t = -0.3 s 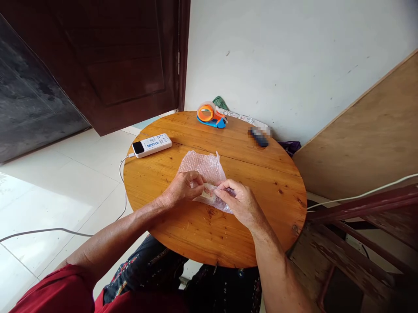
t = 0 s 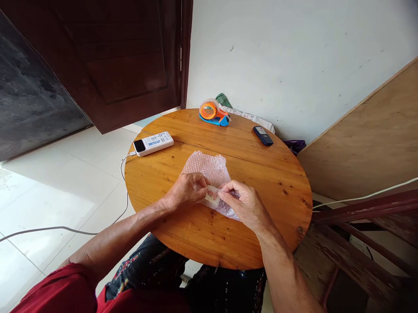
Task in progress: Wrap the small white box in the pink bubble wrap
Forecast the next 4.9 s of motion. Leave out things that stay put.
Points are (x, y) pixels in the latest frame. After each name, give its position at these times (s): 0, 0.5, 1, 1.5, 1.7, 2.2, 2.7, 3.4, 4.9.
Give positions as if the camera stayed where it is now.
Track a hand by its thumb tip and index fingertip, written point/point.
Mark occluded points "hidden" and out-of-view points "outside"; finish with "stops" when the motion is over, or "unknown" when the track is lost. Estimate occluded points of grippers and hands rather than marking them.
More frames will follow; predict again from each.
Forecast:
small white box with red logo: (211, 197) (210, 198) (210, 197) (212, 197) (214, 198) (209, 193) (206, 189) (204, 189) (209, 189)
left hand: (203, 189)/(205, 193) (203, 190)/(203, 192) (202, 190)/(209, 186) (211, 207)/(217, 203) (213, 207)/(218, 203) (184, 186)/(178, 174) (187, 180)/(180, 181) (184, 183)/(180, 184) (204, 180)/(203, 177)
right hand: (220, 190)/(221, 197) (219, 191)/(222, 197) (216, 190)/(219, 192) (230, 188)/(226, 190) (227, 200)/(220, 199) (210, 206)/(204, 193) (209, 203)/(205, 195) (208, 201)/(204, 193) (209, 204)/(206, 196)

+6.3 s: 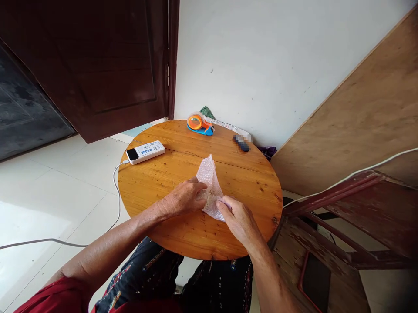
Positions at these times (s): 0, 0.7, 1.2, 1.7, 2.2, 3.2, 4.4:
right hand: (220, 200)/(223, 212) (214, 193)/(218, 182) (216, 196)/(221, 183) (209, 203)/(213, 183) (211, 214)/(204, 197) (218, 180)/(211, 184) (207, 168)/(212, 170)

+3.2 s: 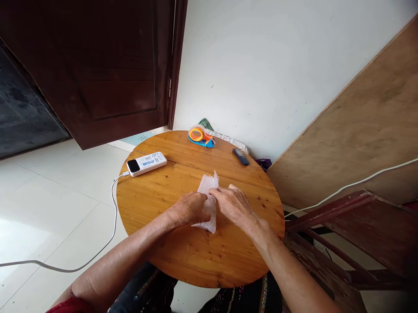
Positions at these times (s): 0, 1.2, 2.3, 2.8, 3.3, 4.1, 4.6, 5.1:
small white box with red logo: (206, 214) (208, 214) (207, 219) (205, 223) (205, 205) (205, 202) stops
pink bubble wrap sheet: (208, 203) (209, 201) (207, 219) (205, 223) (205, 201) stops
left hand: (204, 213)/(204, 210) (204, 215)/(210, 210) (197, 213)/(198, 198) (200, 222)/(207, 209) (207, 202)/(205, 200) (205, 201)/(202, 182) (204, 199)/(203, 181) (204, 194)/(202, 183)
right hand: (220, 196)/(213, 200) (209, 183)/(213, 185) (213, 229)/(209, 225) (217, 231)/(204, 228) (210, 193)/(209, 194) (214, 186)/(214, 177) (212, 189)/(212, 182) (209, 195)/(209, 185)

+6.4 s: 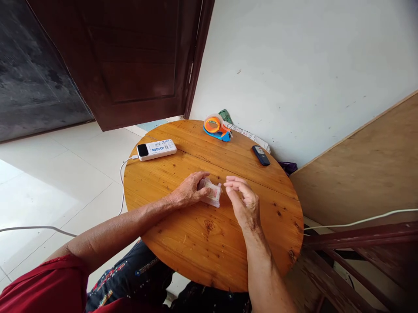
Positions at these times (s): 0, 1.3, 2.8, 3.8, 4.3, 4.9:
small white box with red logo: (210, 193) (214, 193) (211, 193) (215, 200) (216, 201) (216, 214)
pink bubble wrap sheet: (210, 192) (211, 193) (210, 192) (214, 197) (216, 197) (216, 203)
left hand: (210, 190)/(210, 175) (203, 190)/(212, 184) (196, 185)/(204, 174) (204, 205)/(216, 176) (211, 208)/(215, 174) (213, 208)/(220, 183)
right hand: (228, 187)/(224, 187) (221, 190)/(215, 187) (221, 196)/(219, 195) (235, 186)/(231, 191) (255, 179)/(248, 179) (231, 183)/(230, 180)

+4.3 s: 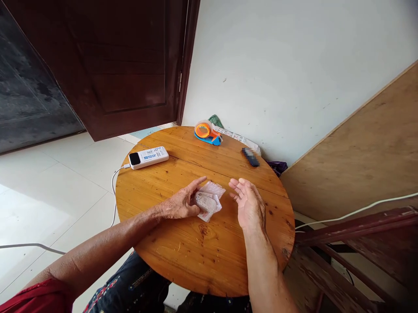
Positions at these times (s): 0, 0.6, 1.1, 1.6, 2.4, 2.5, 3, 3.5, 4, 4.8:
small white box with red logo: (206, 205) (205, 217) (198, 223) (201, 221) (198, 215) (200, 213) (203, 207) (203, 207) (203, 207) (203, 198)
pink bubble wrap sheet: (208, 201) (208, 207) (202, 212) (206, 206) (204, 203) (204, 198) (204, 199) (207, 194) (201, 208) (200, 208)
small piece of clear tape: hidden hidden hidden (219, 172) (211, 170) stops
left hand: (203, 213)/(206, 178) (205, 212)/(211, 187) (204, 205)/(210, 185) (198, 190)/(207, 178) (193, 181)/(190, 184) (188, 174)/(184, 179) (178, 181)/(180, 166) (198, 195)/(202, 178) (186, 224)/(187, 227) (192, 232)/(198, 193)
right hand: (243, 181)/(238, 181) (222, 186)/(221, 184) (214, 189)/(217, 194) (229, 183)/(228, 194) (231, 183)/(229, 187) (235, 181)/(232, 185) (228, 191)/(229, 181) (231, 185)/(226, 182) (210, 237)/(205, 238) (206, 204)/(204, 189)

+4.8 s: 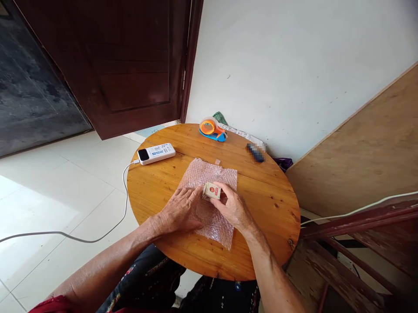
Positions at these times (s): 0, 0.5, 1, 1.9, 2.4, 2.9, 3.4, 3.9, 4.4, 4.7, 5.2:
small white box with red logo: (212, 191) (259, 201) (260, 202) (260, 202) (260, 202) (232, 190) (210, 198) stops
left hand: (200, 224)/(205, 187) (201, 226)/(204, 192) (204, 218)/(208, 192) (195, 228)/(200, 202) (209, 261)/(215, 229) (207, 252)/(210, 232) (206, 251)/(212, 233) (205, 251)/(213, 233) (185, 233)/(198, 220) (192, 225)/(195, 227) (199, 226)/(200, 229)
right hand: (214, 197)/(211, 183) (260, 206)/(266, 188) (215, 200)/(210, 189) (218, 197)/(215, 187) (246, 199)/(250, 184) (233, 200)/(240, 185) (219, 206)/(215, 197) (219, 206)/(215, 189) (227, 212)/(223, 192) (231, 216)/(223, 203) (214, 203)/(209, 192)

